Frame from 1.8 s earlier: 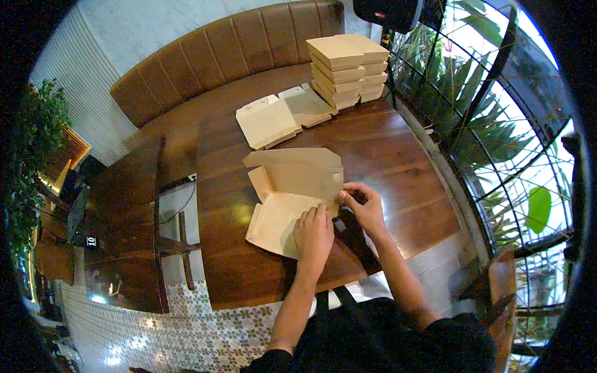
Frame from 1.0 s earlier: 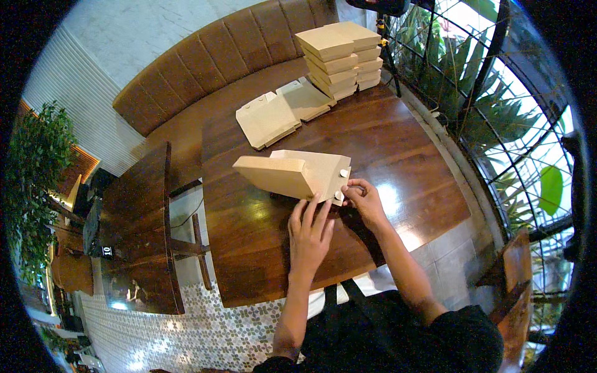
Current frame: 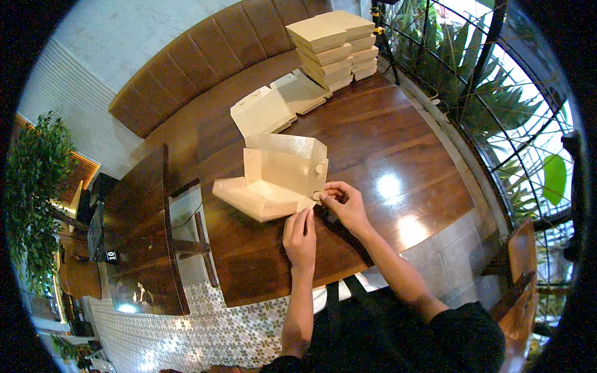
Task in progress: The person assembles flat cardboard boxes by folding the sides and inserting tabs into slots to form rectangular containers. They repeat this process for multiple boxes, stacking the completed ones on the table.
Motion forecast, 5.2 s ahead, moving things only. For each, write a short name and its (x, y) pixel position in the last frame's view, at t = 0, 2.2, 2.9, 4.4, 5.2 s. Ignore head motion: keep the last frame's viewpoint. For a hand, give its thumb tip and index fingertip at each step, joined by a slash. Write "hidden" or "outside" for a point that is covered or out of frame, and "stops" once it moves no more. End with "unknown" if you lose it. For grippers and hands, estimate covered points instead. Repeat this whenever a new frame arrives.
partly folded brown cardboard box: (275, 182) (307, 194) (306, 187) (317, 181) (312, 182)
left hand: (309, 212)/(306, 209) (286, 217)/(287, 210) (266, 204)/(266, 204) (289, 209)/(280, 200) (285, 206)/(278, 202)
right hand: (321, 195)/(322, 188) (363, 184)/(361, 178) (352, 196)/(348, 179) (300, 204)/(299, 196) (298, 208)/(294, 200)

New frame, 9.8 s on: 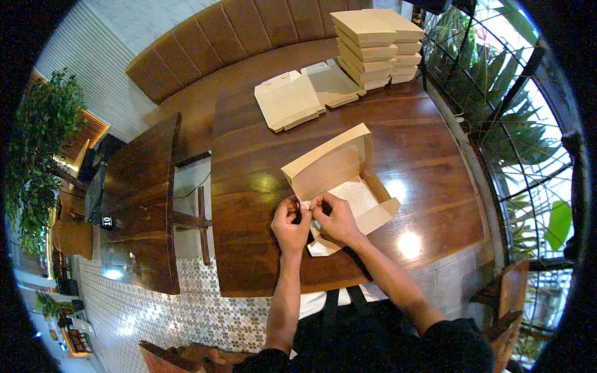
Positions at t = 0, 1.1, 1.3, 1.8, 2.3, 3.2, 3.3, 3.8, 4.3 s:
partly folded brown cardboard box: (338, 185) (333, 175) (336, 172) (325, 161) (317, 156) (309, 156) (308, 156) (308, 156) (301, 156)
left hand: (304, 205)/(296, 199) (310, 213)/(301, 198) (314, 218)/(311, 202) (300, 205)/(298, 196) (299, 203)/(289, 190) (302, 202)/(300, 199) (303, 203)/(301, 199) (311, 206)/(307, 201) (284, 199)/(280, 194)
right hand: (311, 207)/(314, 205) (333, 192)/(332, 188) (323, 212)/(327, 201) (315, 224)/(314, 217) (324, 203)/(324, 198) (325, 202)/(325, 197) (325, 202)/(325, 198) (323, 205)/(325, 201) (318, 209)/(323, 192)

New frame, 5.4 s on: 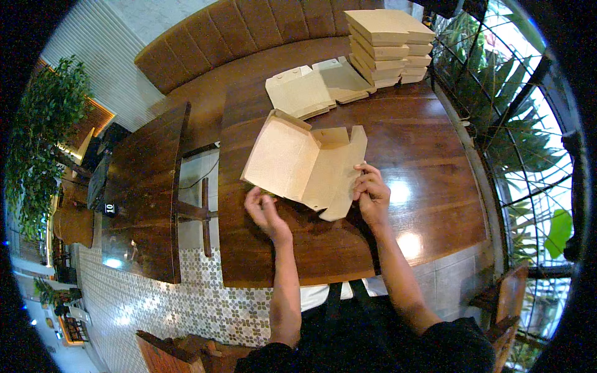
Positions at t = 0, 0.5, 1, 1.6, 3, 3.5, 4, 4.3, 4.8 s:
partly folded brown cardboard box: (310, 165) (309, 163) (330, 155) (337, 160) (340, 171) (304, 159) (297, 160) (296, 161) (314, 156)
left hand: (266, 196)/(258, 187) (271, 191)/(259, 180) (298, 204)/(302, 185) (298, 201)/(305, 195) (251, 206)/(245, 195) (283, 202)/(272, 178) (291, 192)/(266, 181) (288, 198)/(266, 180) (299, 192)/(272, 179)
right hand: (358, 190)/(356, 194) (372, 175)/(373, 174) (368, 174)/(368, 170) (388, 169)/(385, 160) (391, 171)/(391, 167) (341, 186)/(336, 184) (316, 216)/(318, 210) (315, 229)/(318, 215) (321, 209)/(321, 203)

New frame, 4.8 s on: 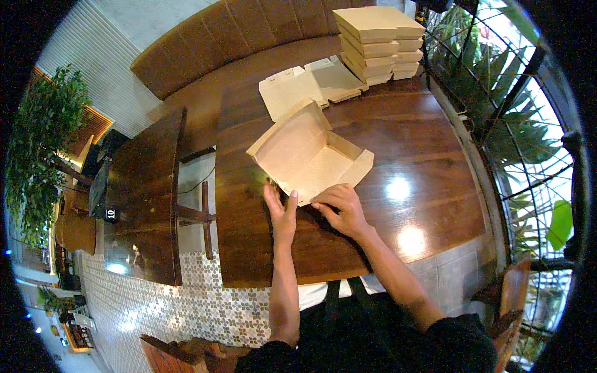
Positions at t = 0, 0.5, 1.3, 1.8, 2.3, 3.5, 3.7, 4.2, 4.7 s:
left hand: (294, 192)/(268, 180) (297, 191)/(289, 197) (297, 193)/(299, 203) (305, 198)/(305, 202) (281, 192)/(285, 196) (299, 202)/(294, 202) (301, 200)/(294, 197) (307, 197)/(296, 194) (294, 196)/(293, 190)
right hand: (316, 207)/(316, 202) (324, 195)/(327, 191) (316, 203)/(321, 199) (318, 199)/(325, 200) (364, 167)/(369, 159) (358, 175)/(364, 155) (352, 183)/(351, 169) (331, 187)/(327, 170) (310, 208)/(307, 200)

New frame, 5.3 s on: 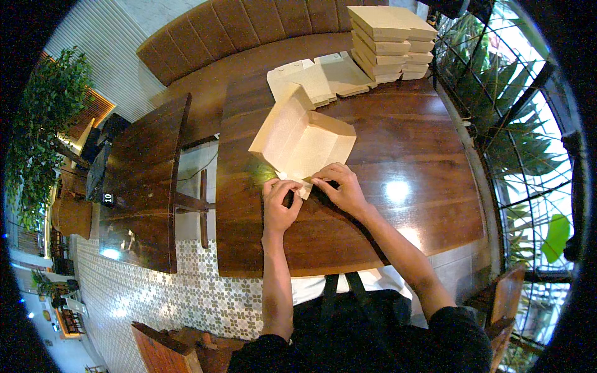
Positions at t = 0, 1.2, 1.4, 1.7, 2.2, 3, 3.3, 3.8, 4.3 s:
partly folded brown cardboard box: (300, 142) (296, 136) (297, 137) (296, 134) (295, 134) (294, 136) (293, 138) (285, 138) (282, 137)
left hand: (297, 192)/(298, 185) (285, 181)/(286, 184) (292, 180)/(294, 183) (293, 182)/(295, 184) (289, 180)/(294, 182) (290, 180)/(295, 181) (291, 180)/(293, 181) (289, 181)/(289, 184) (289, 181)/(289, 185)
right hand: (315, 182)/(315, 178) (300, 179)/(302, 176) (301, 176)/(303, 174) (294, 174)/(298, 172) (295, 174)/(296, 172) (296, 178)/(299, 175) (296, 178)/(298, 175) (291, 179)/(294, 175) (300, 187)/(289, 180)

